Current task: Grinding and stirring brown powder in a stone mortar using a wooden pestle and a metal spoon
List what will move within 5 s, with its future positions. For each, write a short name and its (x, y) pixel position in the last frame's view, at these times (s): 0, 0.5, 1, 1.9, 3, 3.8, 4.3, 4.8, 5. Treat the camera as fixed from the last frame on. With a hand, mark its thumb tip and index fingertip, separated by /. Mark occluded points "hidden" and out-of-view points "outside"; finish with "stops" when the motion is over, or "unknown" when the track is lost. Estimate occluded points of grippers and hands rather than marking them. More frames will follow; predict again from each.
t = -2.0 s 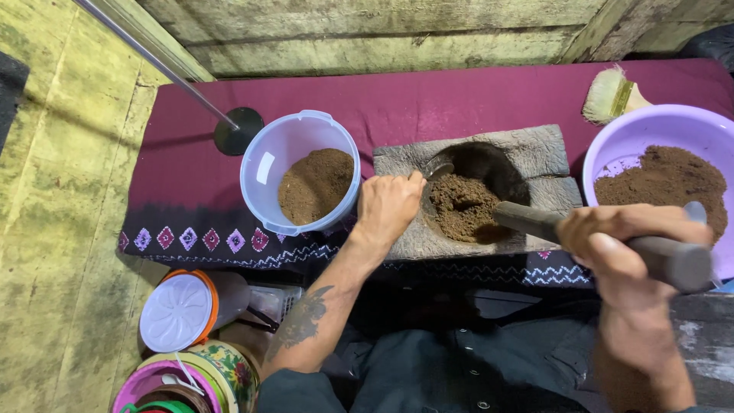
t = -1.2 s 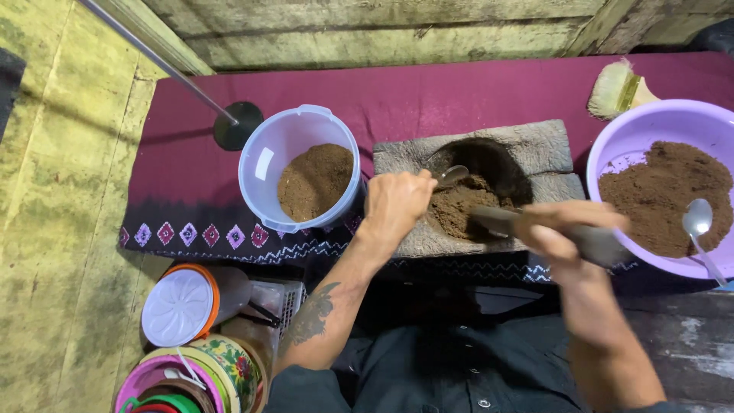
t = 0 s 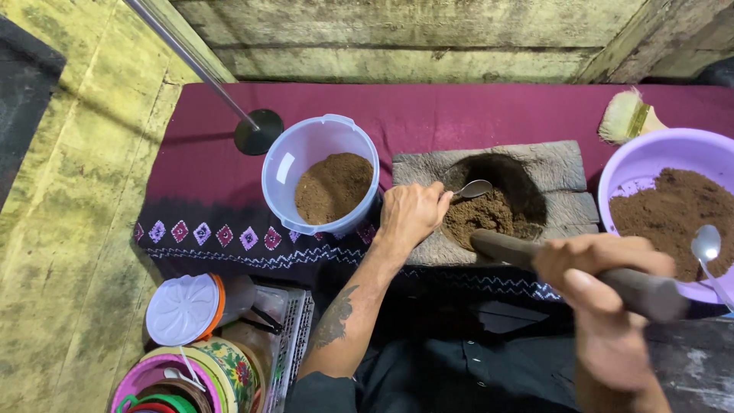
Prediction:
dark wooden pestle: (573, 270) (579, 265) (544, 257) (557, 245) (593, 258) (605, 276) (618, 280) (623, 267) (659, 262)
metal spoon: (454, 195) (454, 192) (450, 185) (454, 192) (455, 189) (449, 184) (451, 195) (462, 220) (470, 214)
left hand: (450, 191)/(431, 198) (449, 190)/(432, 198) (446, 186)/(430, 198) (443, 196)/(426, 207) (444, 193)/(428, 205) (431, 186)/(435, 197) (435, 189)/(431, 203) (449, 216)/(442, 227) (467, 213)/(446, 218)
right hand: (556, 272)/(562, 282) (574, 274)/(596, 295) (532, 265)/(554, 285) (558, 245)/(560, 249) (586, 261)/(605, 280) (601, 294)/(614, 313) (618, 298)/(631, 314) (623, 277)/(633, 296) (685, 286)/(697, 302)

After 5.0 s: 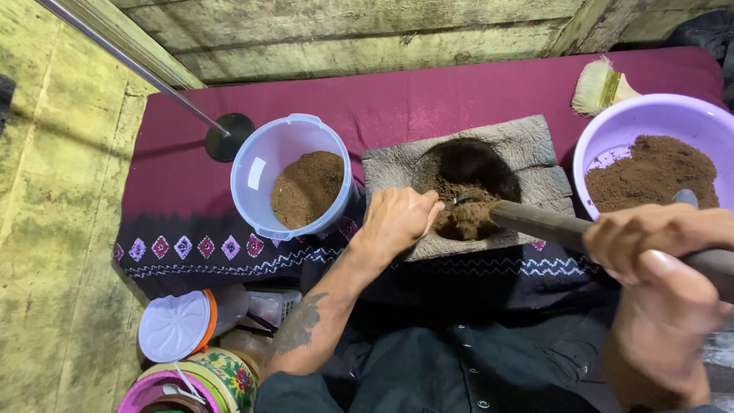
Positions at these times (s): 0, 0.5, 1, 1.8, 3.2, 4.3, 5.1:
dark wooden pestle: (614, 242) (522, 210) (585, 215) (529, 231) (572, 259) (589, 256) (519, 230)
metal spoon: (444, 203) (430, 178) (431, 177) (429, 177) (448, 186) (438, 202) (434, 178)
left hand: (440, 203)/(421, 210) (425, 181)/(409, 189) (424, 182)/(409, 191) (424, 178)/(408, 192) (439, 186)/(431, 187) (437, 196)/(415, 205) (423, 186)/(406, 196)
right hand: (637, 265)/(652, 279) (512, 201)/(522, 226) (570, 215)/(581, 246) (518, 232)/(536, 255) (577, 284)/(589, 298) (597, 276)/(606, 292) (503, 230)/(515, 254)

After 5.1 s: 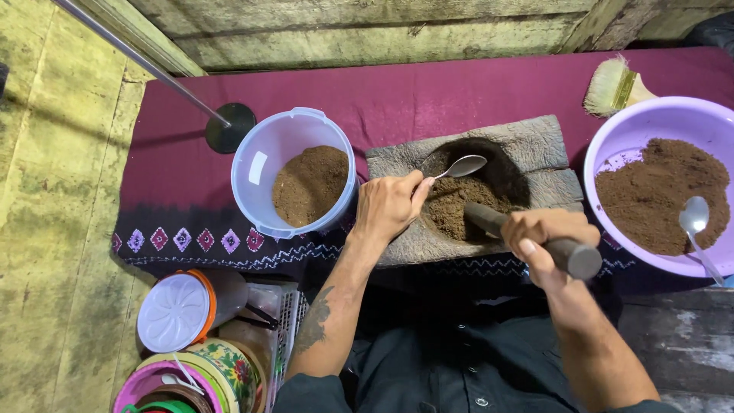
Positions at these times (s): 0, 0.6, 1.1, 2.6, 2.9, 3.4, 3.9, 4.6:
dark wooden pestle: (531, 236) (532, 217) (597, 234) (591, 266) (600, 264) (604, 263) (627, 236) (574, 221)
metal spoon: (440, 176) (440, 178) (438, 180) (451, 187) (430, 170) (440, 202) (440, 178) (433, 173)
left hand: (429, 184)/(411, 194) (429, 179)/(409, 195) (428, 181)/(409, 194) (434, 179)/(434, 188) (416, 174)/(410, 191) (423, 205)/(420, 217) (437, 182)/(418, 194) (428, 177)/(410, 189)
right hand: (514, 237)/(525, 260) (519, 212)/(540, 233) (600, 234)/(605, 253) (594, 287)/(603, 303) (605, 289)/(608, 301) (603, 280)/(618, 297) (614, 232)/(629, 253) (572, 221)/(577, 239)

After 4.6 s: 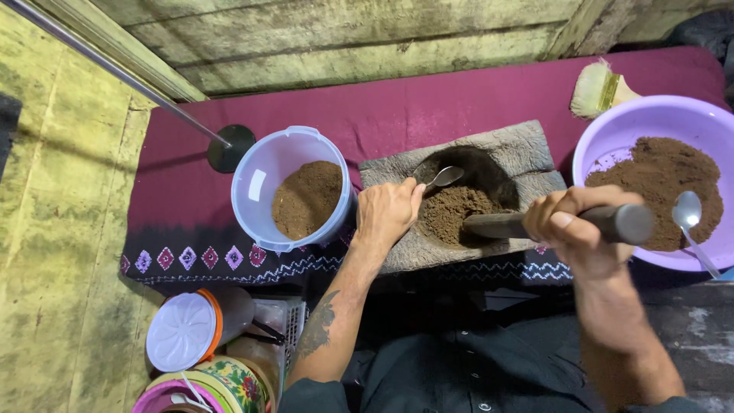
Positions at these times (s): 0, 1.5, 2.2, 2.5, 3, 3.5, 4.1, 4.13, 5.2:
dark wooden pestle: (555, 225) (567, 240) (590, 264) (595, 267) (594, 264) (593, 262) (594, 245) (592, 244) (502, 249)
metal spoon: (427, 185) (428, 191) (426, 186) (458, 208) (436, 210) (436, 206) (431, 186) stops
left hand: (421, 189)/(405, 201) (423, 189)/(407, 204) (423, 184)/(415, 191) (447, 202)/(430, 212) (420, 207)/(420, 210) (438, 202)/(416, 213) (424, 187)/(406, 202) stops
right hand: (553, 224)/(560, 242) (560, 234)/(576, 254) (600, 284)/(607, 299) (609, 289)/(616, 302) (601, 282)/(611, 299) (606, 284)/(613, 296) (590, 246)/(610, 269) (585, 243)/(607, 267) (481, 258)/(497, 279)

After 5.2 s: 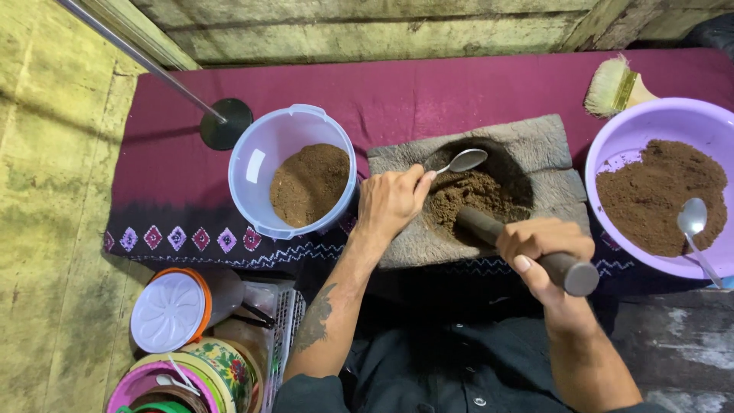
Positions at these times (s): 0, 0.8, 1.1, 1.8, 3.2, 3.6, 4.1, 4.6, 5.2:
dark wooden pestle: (526, 248) (504, 255) (598, 267) (526, 250) (431, 238) (430, 232) (420, 228) (401, 238) (404, 254)
metal spoon: (442, 171) (440, 171) (438, 171) (441, 173) (538, 188) (552, 177) (542, 191) (509, 168) (485, 177)
left hand: (431, 177)/(413, 188) (432, 174)/(413, 189) (432, 173)/(411, 187) (431, 177)/(413, 190) (373, 250)/(419, 224) (424, 222)/(414, 243) (414, 215)/(406, 236) (405, 235)/(393, 263) (406, 267)/(395, 285)
right hand: (505, 257)/(518, 278) (488, 265)/(507, 284) (585, 282)/(605, 304) (503, 256)/(526, 277) (530, 189)/(532, 181) (563, 175)/(571, 173) (549, 191)/(546, 186) (521, 178)/(522, 170) (518, 179)/(482, 166)

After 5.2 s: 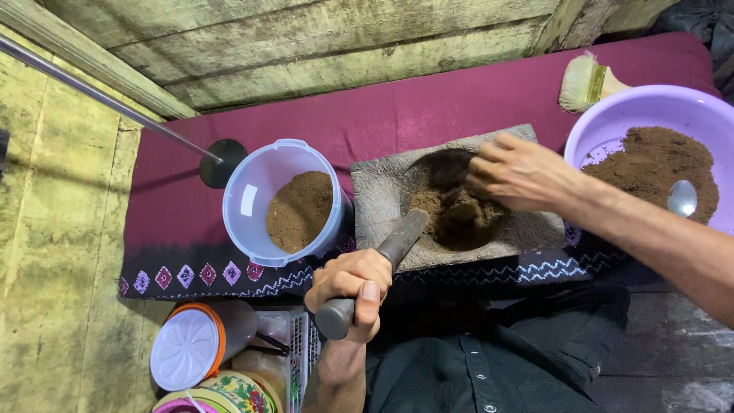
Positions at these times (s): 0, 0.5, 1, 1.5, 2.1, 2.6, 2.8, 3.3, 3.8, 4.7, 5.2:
dark wooden pestle: (375, 268) (376, 274) (376, 276) (377, 270) (380, 270) (402, 258) (398, 274) (405, 262) (415, 252) (394, 290) (392, 274)
metal spoon: (468, 184) (463, 175) (473, 197) (476, 198) (512, 186) (488, 179) (487, 178) (489, 176) (495, 178) (477, 202) (482, 209)
left hand: (376, 281)/(370, 299) (377, 288)/(371, 306) (378, 288)/(373, 309) (379, 280)/(374, 305) (384, 275)/(373, 291) (410, 251)/(399, 284) (405, 270)/(397, 301) (407, 253)/(398, 287) (410, 240)/(407, 272) (396, 295)/(392, 319) (399, 275)/(390, 306)
right hand: (500, 182)/(464, 173) (494, 178)/(471, 163) (494, 197)/(508, 205) (500, 202)/(487, 192) (537, 196)/(541, 190) (511, 184)/(515, 178) (511, 183)/(515, 177) (512, 185)/(516, 179) (511, 186)/(511, 181) (493, 208)/(494, 202) (486, 216)/(488, 211)

